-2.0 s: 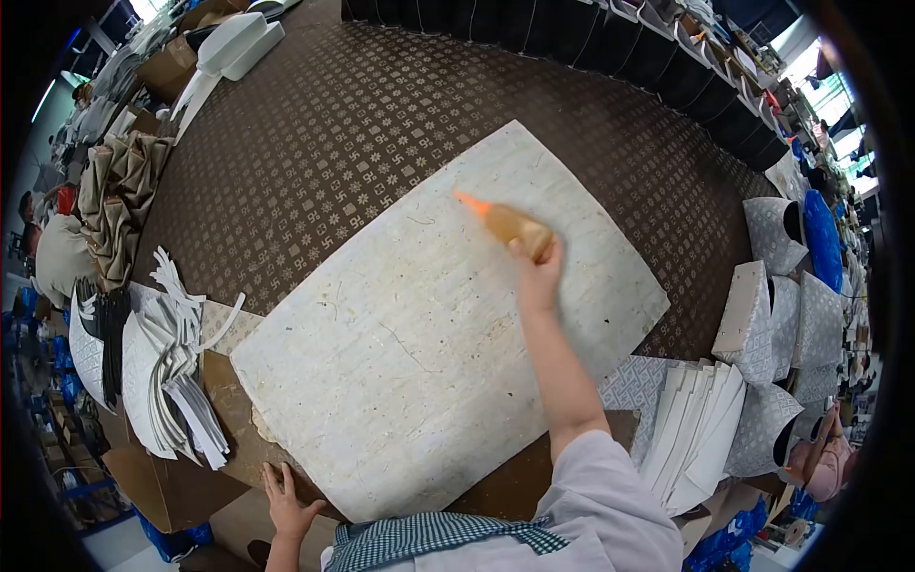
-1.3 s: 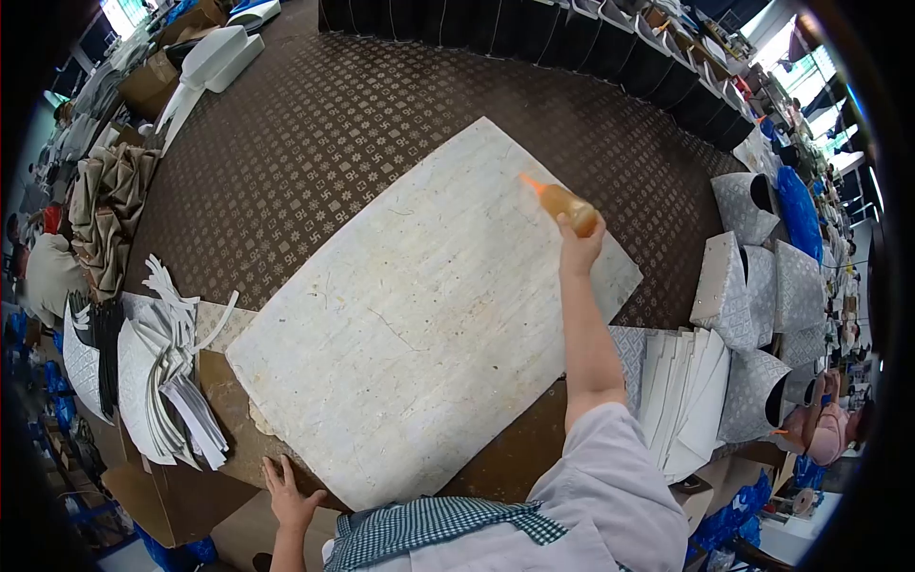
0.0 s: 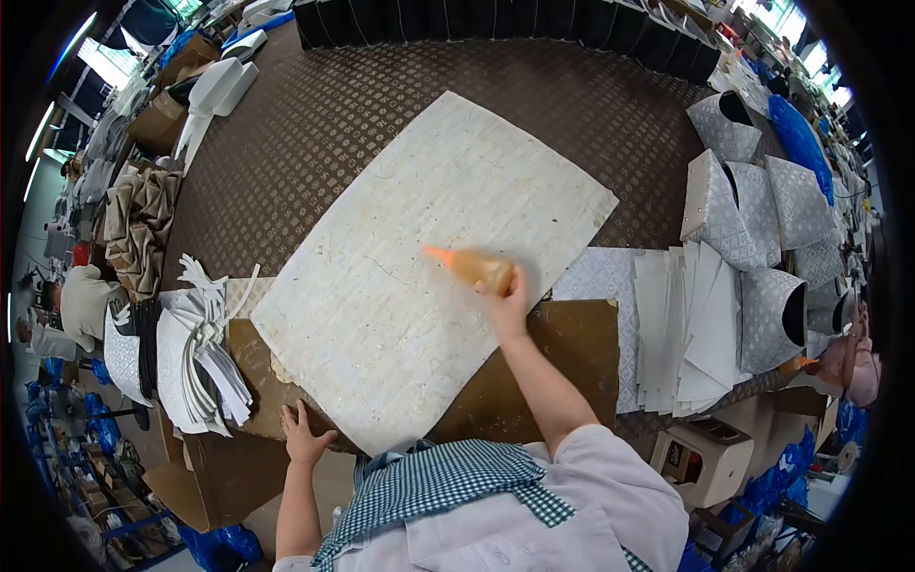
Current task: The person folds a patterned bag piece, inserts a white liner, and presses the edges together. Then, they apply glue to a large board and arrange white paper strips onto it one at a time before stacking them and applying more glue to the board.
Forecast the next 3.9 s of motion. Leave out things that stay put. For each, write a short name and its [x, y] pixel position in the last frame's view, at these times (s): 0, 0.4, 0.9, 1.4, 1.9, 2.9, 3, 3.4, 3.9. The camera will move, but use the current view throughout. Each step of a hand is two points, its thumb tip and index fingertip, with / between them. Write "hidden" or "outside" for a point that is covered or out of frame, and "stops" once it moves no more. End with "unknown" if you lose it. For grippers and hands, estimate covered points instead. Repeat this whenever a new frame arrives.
glue squeeze bottle with orange nozzle: [478, 267] [572, 285] [571, 325] [608, 240] [582, 256] [401, 386] [370, 415] [370, 378] [308, 349]
left hand: [335, 437]/[298, 401] [331, 435]/[299, 405] [359, 447]/[335, 431] [354, 445]/[332, 431] [364, 454]/[335, 432] [350, 471]/[338, 444] [349, 473]/[338, 446] [344, 473]/[337, 448] [322, 449]/[292, 417]
right hand: [477, 284]/[500, 261] [573, 297]/[597, 283] [574, 339]/[596, 315] [606, 247]/[627, 240] [578, 268]/[599, 260] [406, 402]/[427, 376] [379, 427]/[393, 394] [372, 395]/[392, 364] [310, 361]/[321, 328]

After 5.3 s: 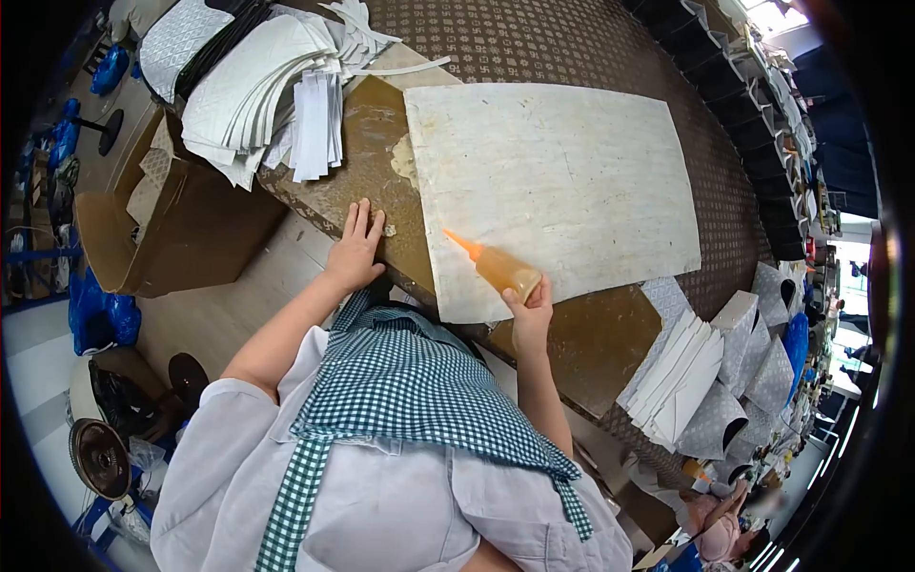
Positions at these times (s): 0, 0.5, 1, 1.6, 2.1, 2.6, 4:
glue squeeze bottle with orange nozzle: [505, 272] [533, 347] [525, 355] [540, 378] [582, 373] [571, 366] [603, 465]
left hand: [379, 269]/[380, 212] [377, 263]/[380, 216] [399, 306]/[396, 268] [418, 329]/[416, 299] [438, 331]/[443, 309] [460, 295]/[476, 280] [576, 464]/[602, 446]
right hand: [505, 290]/[527, 267] [531, 366]/[556, 344] [523, 367]/[545, 342] [530, 376]/[556, 353] [565, 373]/[596, 359] [560, 375]/[589, 363] [566, 447]/[590, 450]

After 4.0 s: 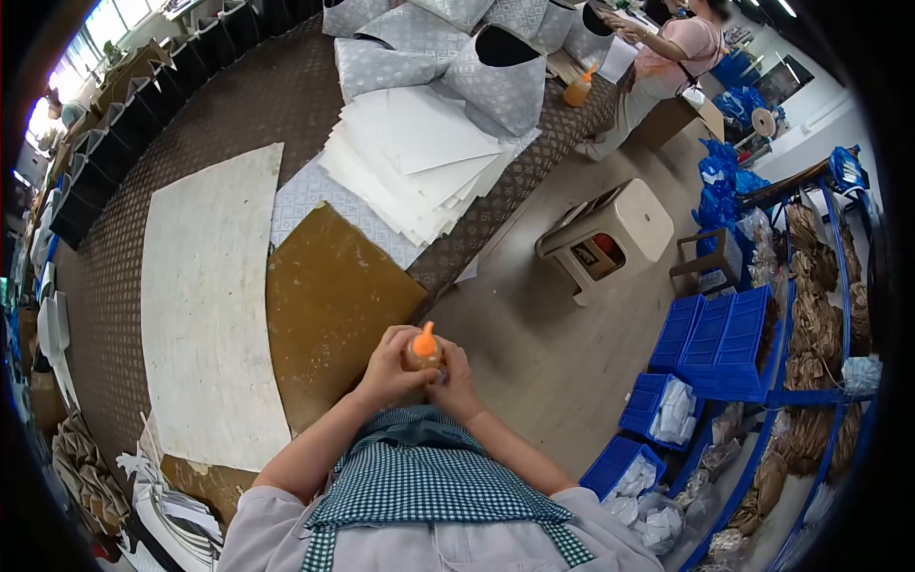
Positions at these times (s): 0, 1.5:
glue squeeze bottle with orange nozzle: [425, 352] [547, 137]
left hand: [436, 374]/[420, 330] [376, 288]/[355, 267]
right hand: [416, 379]/[434, 338] [521, 404]/[524, 401]

